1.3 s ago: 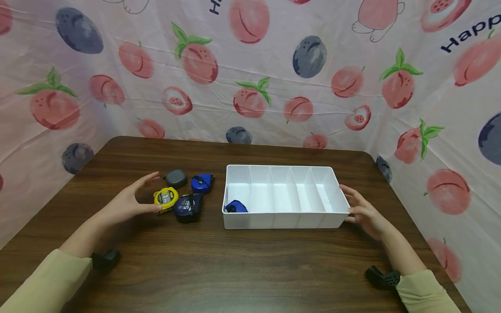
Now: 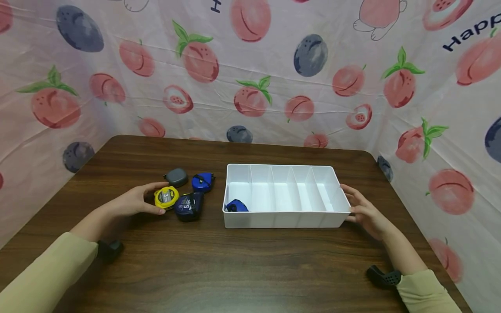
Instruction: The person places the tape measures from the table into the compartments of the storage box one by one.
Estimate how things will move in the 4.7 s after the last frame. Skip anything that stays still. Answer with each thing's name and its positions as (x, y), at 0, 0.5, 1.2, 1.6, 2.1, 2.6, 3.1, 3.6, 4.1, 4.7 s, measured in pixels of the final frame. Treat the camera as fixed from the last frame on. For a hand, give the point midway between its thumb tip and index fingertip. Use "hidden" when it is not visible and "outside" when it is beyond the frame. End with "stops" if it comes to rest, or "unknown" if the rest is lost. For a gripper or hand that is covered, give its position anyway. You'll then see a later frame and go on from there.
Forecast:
yellow tape measure: (166, 197) (166, 198) (166, 198) (165, 198) (160, 191) (157, 185) (156, 181) (161, 178) (168, 174) (178, 173)
left hand: (160, 196) (162, 197) (161, 198) (160, 199) (155, 191) (153, 185) (152, 181) (158, 178) (164, 174) (175, 173)

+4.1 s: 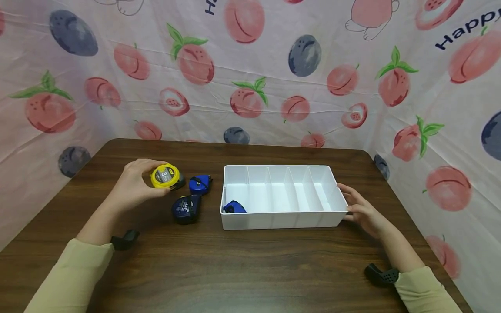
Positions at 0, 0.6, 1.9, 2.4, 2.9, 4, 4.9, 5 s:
yellow tape measure: (165, 177) (175, 176) (209, 173) (221, 174) (231, 175) (246, 183) (255, 192) (256, 193)
left hand: (161, 177) (171, 176) (203, 175) (216, 175) (225, 176) (241, 184) (249, 193) (250, 194)

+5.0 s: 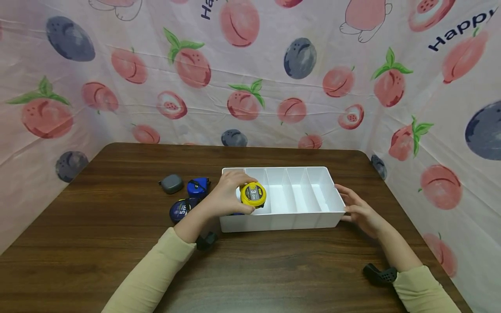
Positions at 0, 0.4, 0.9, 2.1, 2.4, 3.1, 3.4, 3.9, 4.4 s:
yellow tape measure: (253, 195) (255, 196) (258, 199) (258, 208) stops
left hand: (248, 196) (250, 197) (251, 198) (257, 197) (258, 196) (251, 191) (244, 188) (230, 185) (216, 183)

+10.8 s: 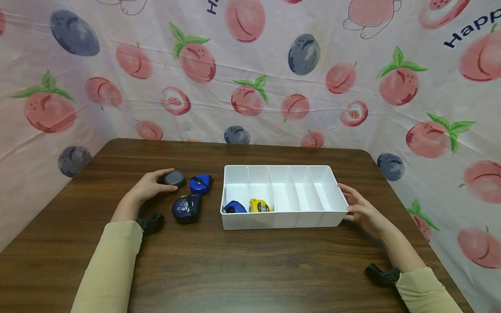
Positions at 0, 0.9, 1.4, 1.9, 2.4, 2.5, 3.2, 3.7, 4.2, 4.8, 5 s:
gray tape measure: (175, 179) (173, 177) (173, 173) (174, 170) (176, 167) (177, 166) (184, 162) (190, 162) (199, 163) (208, 167) (214, 169)
left hand: (169, 178) (167, 176) (166, 171) (169, 168) (171, 165) (171, 164) (178, 161) (185, 161) (194, 163) (203, 167) (207, 168)

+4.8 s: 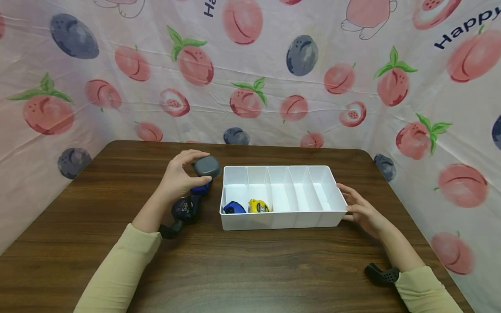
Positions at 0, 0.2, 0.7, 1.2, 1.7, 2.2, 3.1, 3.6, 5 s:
gray tape measure: (207, 167) (213, 168) (223, 168) (245, 174) (261, 177) (273, 181) (282, 193) (285, 196) (284, 205)
left hand: (202, 167) (206, 168) (217, 168) (239, 173) (255, 177) (267, 181) (276, 194) (278, 196) (280, 201)

